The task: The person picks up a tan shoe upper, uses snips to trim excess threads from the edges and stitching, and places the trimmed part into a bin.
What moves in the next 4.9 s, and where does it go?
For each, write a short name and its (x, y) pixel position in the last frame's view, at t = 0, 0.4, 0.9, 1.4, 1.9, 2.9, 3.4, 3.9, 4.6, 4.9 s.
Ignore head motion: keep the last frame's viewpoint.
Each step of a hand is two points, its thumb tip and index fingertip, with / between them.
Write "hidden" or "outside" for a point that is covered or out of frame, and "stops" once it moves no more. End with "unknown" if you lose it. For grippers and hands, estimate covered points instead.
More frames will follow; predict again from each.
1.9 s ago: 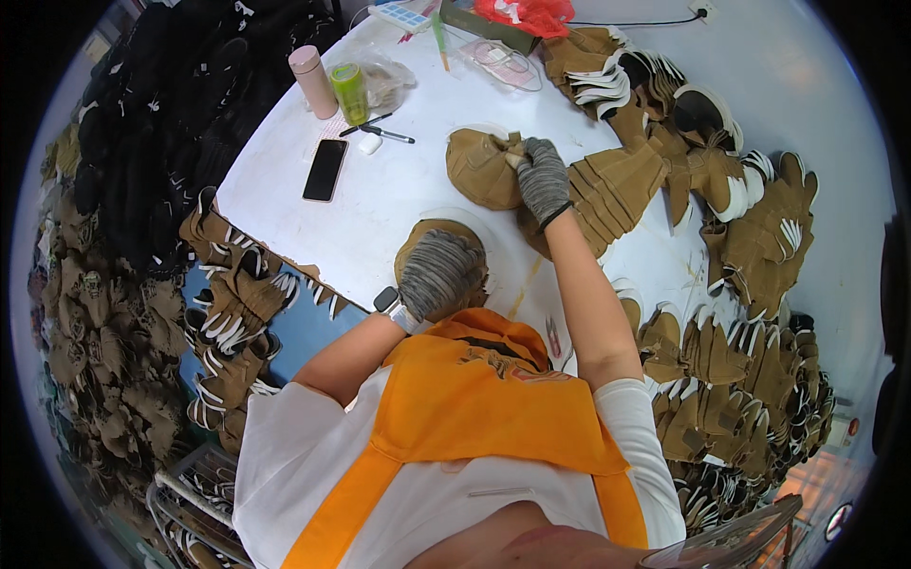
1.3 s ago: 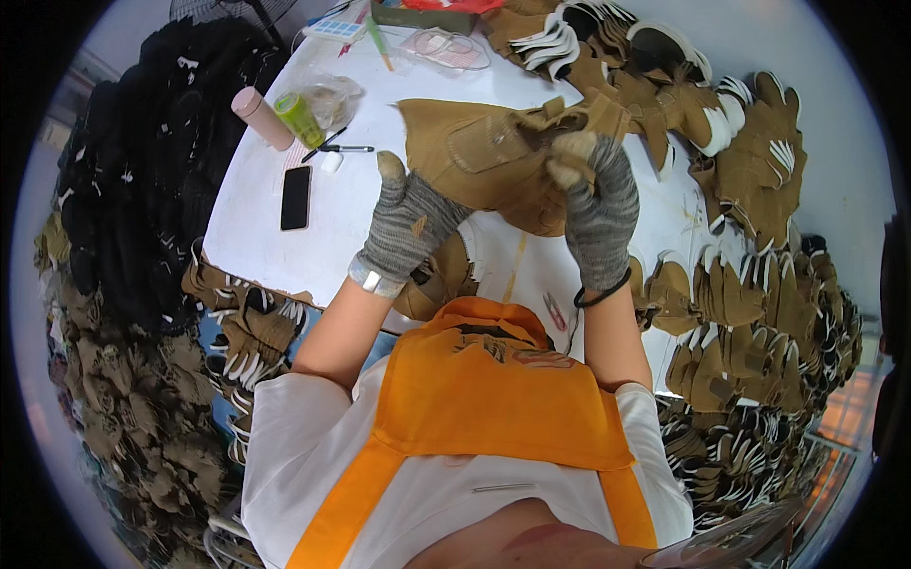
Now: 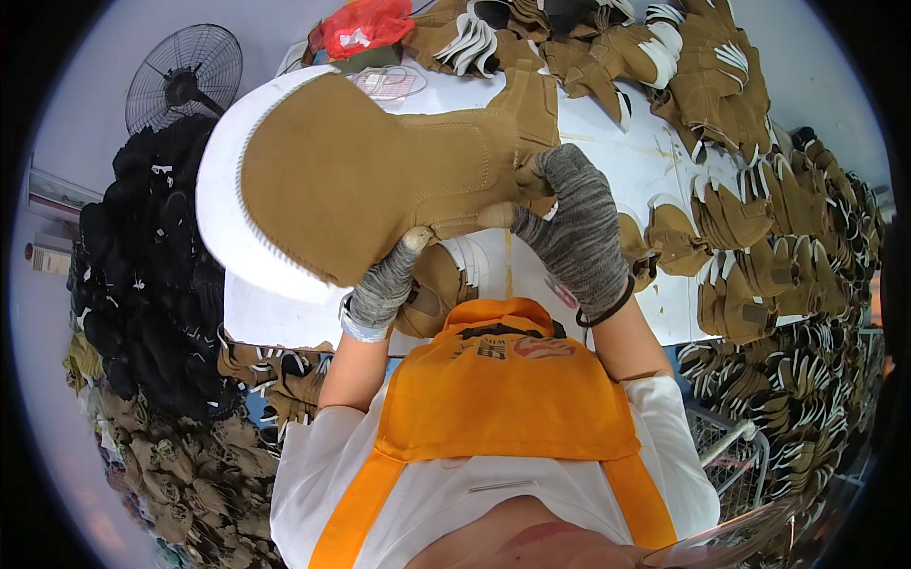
tan shoe upper with white toe edge: (373, 178) (365, 196) (350, 182) (355, 225) (329, 214) (358, 180) (372, 183) (357, 183) (368, 187) (351, 182)
left hand: (422, 237)/(397, 194) (437, 247)/(409, 207) (402, 230)/(362, 191) (409, 242)/(375, 210) (405, 239)/(369, 210) (418, 233)/(383, 198) (426, 242)/(398, 206) (398, 240)/(355, 195) (431, 248)/(402, 210) (397, 239)/(368, 199)
right hand: (502, 212)/(528, 173) (525, 180)/(536, 187) (581, 159)/(578, 153) (525, 188)/(539, 182) (522, 189)/(521, 167) (556, 193)/(556, 179) (541, 191)/(550, 183) (524, 187)/(528, 174) (526, 202)/(543, 183) (561, 180)/(569, 166)

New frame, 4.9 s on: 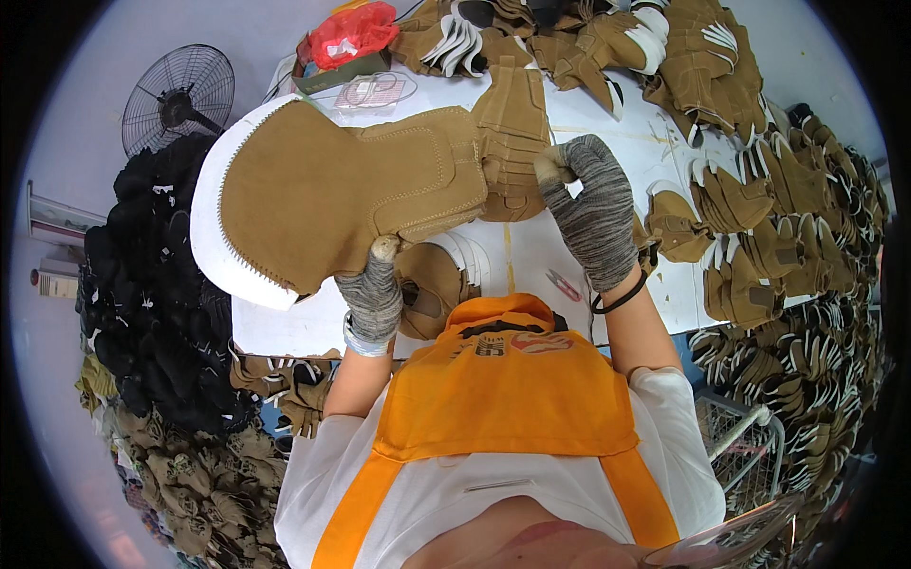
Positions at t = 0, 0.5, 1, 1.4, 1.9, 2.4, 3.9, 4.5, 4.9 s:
tan shoe upper with white toe edge: (339, 192) (348, 191) (348, 205) (357, 192) (360, 188) (361, 186) (377, 174) (438, 197) (455, 206)
left hand: (386, 243)/(357, 207) (398, 252)/(369, 209) (419, 265)/(388, 220) (412, 254)/(382, 214) (409, 252)/(378, 211) (416, 252)/(378, 211) (341, 218)/(367, 180) (412, 227)/(404, 186) (390, 206)/(417, 180)
right hand: (545, 173)/(551, 158) (508, 191)/(514, 178) (515, 192)/(534, 178) (518, 205)/(534, 184) (518, 190)/(531, 182) (527, 184)/(534, 169) (544, 178)/(553, 165) (537, 187)/(492, 192) (555, 214)/(519, 201)

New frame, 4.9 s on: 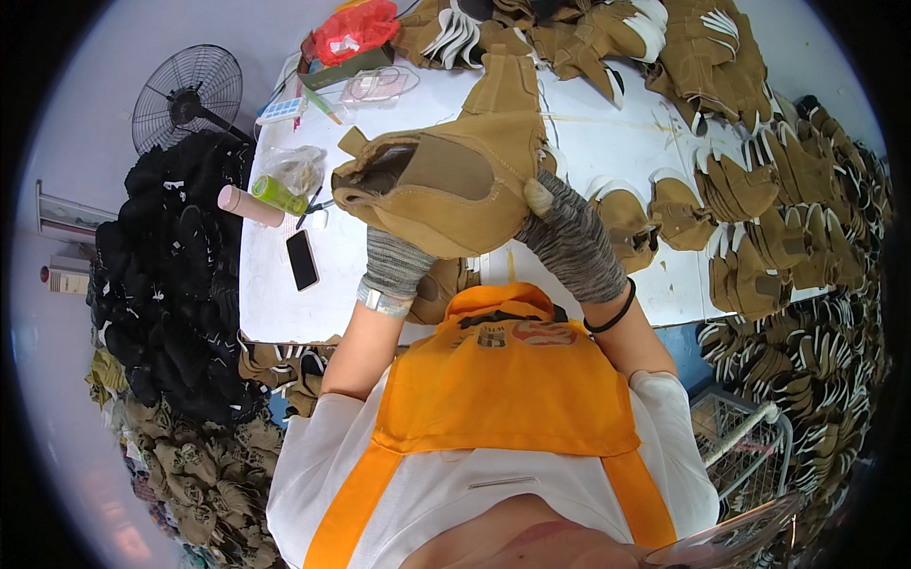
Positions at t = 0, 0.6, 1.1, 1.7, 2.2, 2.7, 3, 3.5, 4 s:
tan shoe upper with white toe edge: (441, 185) (399, 154) (430, 191) (437, 218) (387, 227) (381, 252) (404, 264) (423, 272) (423, 272)
left hand: (384, 189)/(411, 165) (338, 190)/(349, 149) (360, 184)/(398, 165) (356, 215)/(405, 183) (318, 231)/(368, 195) (386, 294)/(366, 255) (399, 292)/(396, 266) (371, 258)/(366, 255) (397, 267)/(404, 261)
right hand: (533, 186)/(503, 178) (548, 186)/(505, 221) (479, 256)/(470, 246) (489, 214)/(487, 198) (439, 229)/(430, 190) (410, 241)/(411, 228) (428, 243)/(428, 240) (468, 264)/(479, 255) (399, 275)/(402, 265)

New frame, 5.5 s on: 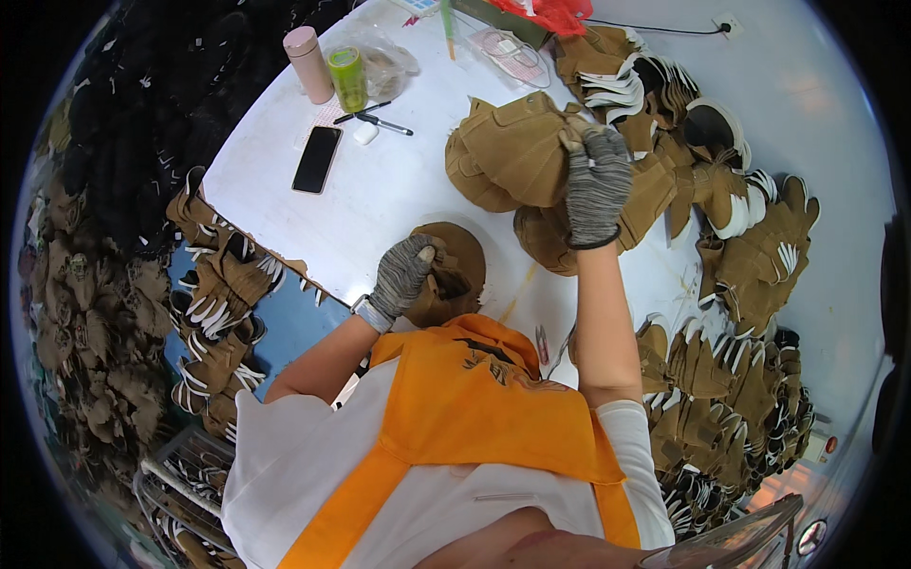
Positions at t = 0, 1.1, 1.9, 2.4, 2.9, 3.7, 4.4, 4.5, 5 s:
tan shoe upper with white toe edge: (524, 147) (645, 287) (638, 317) (649, 279) (643, 267) (600, 242) (574, 225) (573, 231) (600, 257)
red thread snips: (542, 346) (542, 346) (542, 346) (542, 346) (542, 346) (542, 346) (555, 325) (615, 318) (640, 336)
left hand: (432, 251)/(440, 247) (562, 301)/(567, 241) (558, 265)/(569, 231) (565, 259)/(571, 199) (558, 274)/(558, 196) (549, 263)/(551, 196) (525, 242)/(525, 184) (530, 244)/(527, 189) (549, 279)/(551, 213)
right hand: (572, 138)/(576, 129) (660, 350)/(692, 324) (696, 329)/(680, 310) (668, 326)/(633, 318) (645, 333)/(660, 321) (643, 311)/(642, 305) (551, 319)/(549, 315) (606, 319)/(590, 314) (629, 343)/(630, 328)

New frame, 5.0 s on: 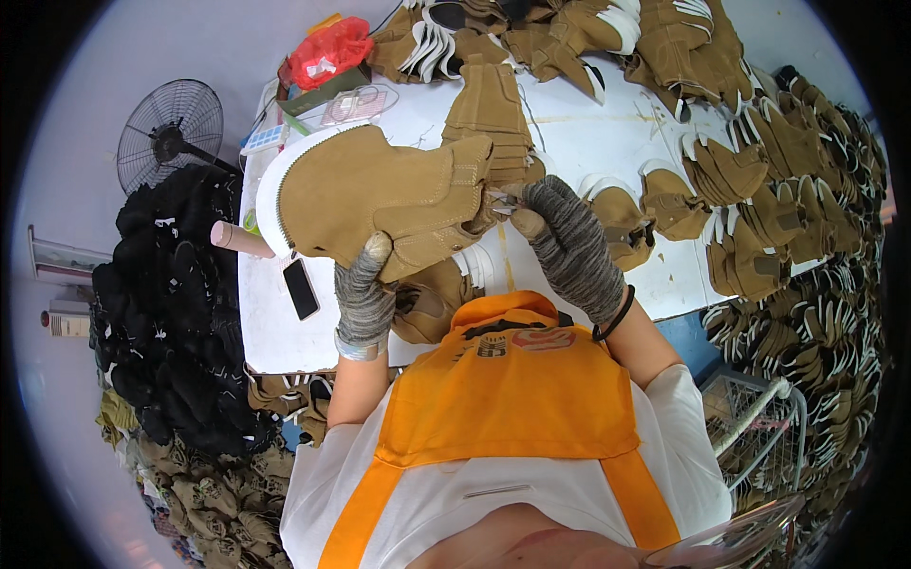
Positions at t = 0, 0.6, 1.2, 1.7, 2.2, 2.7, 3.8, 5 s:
tan shoe upper with white toe edge: (382, 196) (378, 198) (395, 198) (396, 203) (415, 198) (435, 185) (442, 213) (404, 203)
red thread snips: (508, 203) (506, 206) (543, 182) (535, 267) stops
left hand: (379, 241)/(369, 199) (377, 238)/(369, 195) (359, 225)/(374, 196) (363, 235)/(379, 205) (359, 223)/(392, 196) (423, 230)/(420, 210) (389, 215)/(429, 194) (467, 264)/(449, 218)
right hand: (519, 216)/(519, 204) (521, 210)/(523, 199) (549, 191)/(543, 184) (548, 246)/(550, 232) (510, 252)/(491, 248) (447, 241)/(441, 214) (509, 199)/(512, 181) (516, 245)/(519, 183)

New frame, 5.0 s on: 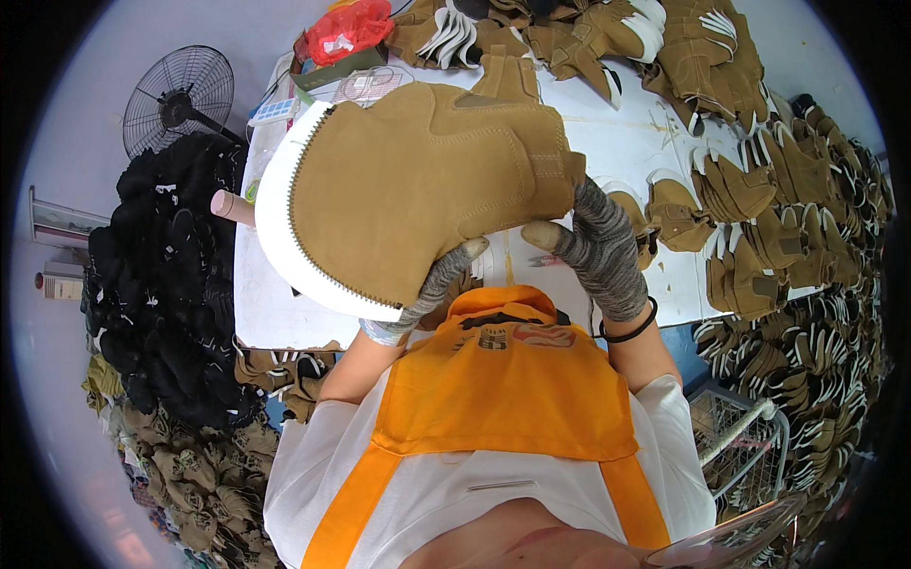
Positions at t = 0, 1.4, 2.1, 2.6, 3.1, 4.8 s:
tan shoe upper with white toe edge: (416, 185) (462, 175) (433, 135) (451, 185) (451, 273) (473, 314)
left hand: (474, 253)/(460, 205) (466, 217)/(489, 193) (427, 205)/(444, 177) (430, 173)/(392, 118) (452, 193)/(471, 184) (524, 288)/(551, 267)
right hand: (527, 239)/(535, 177) (513, 228)/(534, 199) (516, 224)/(520, 201) (528, 239)/(517, 224) (528, 276)/(524, 259) (552, 256)/(556, 255)

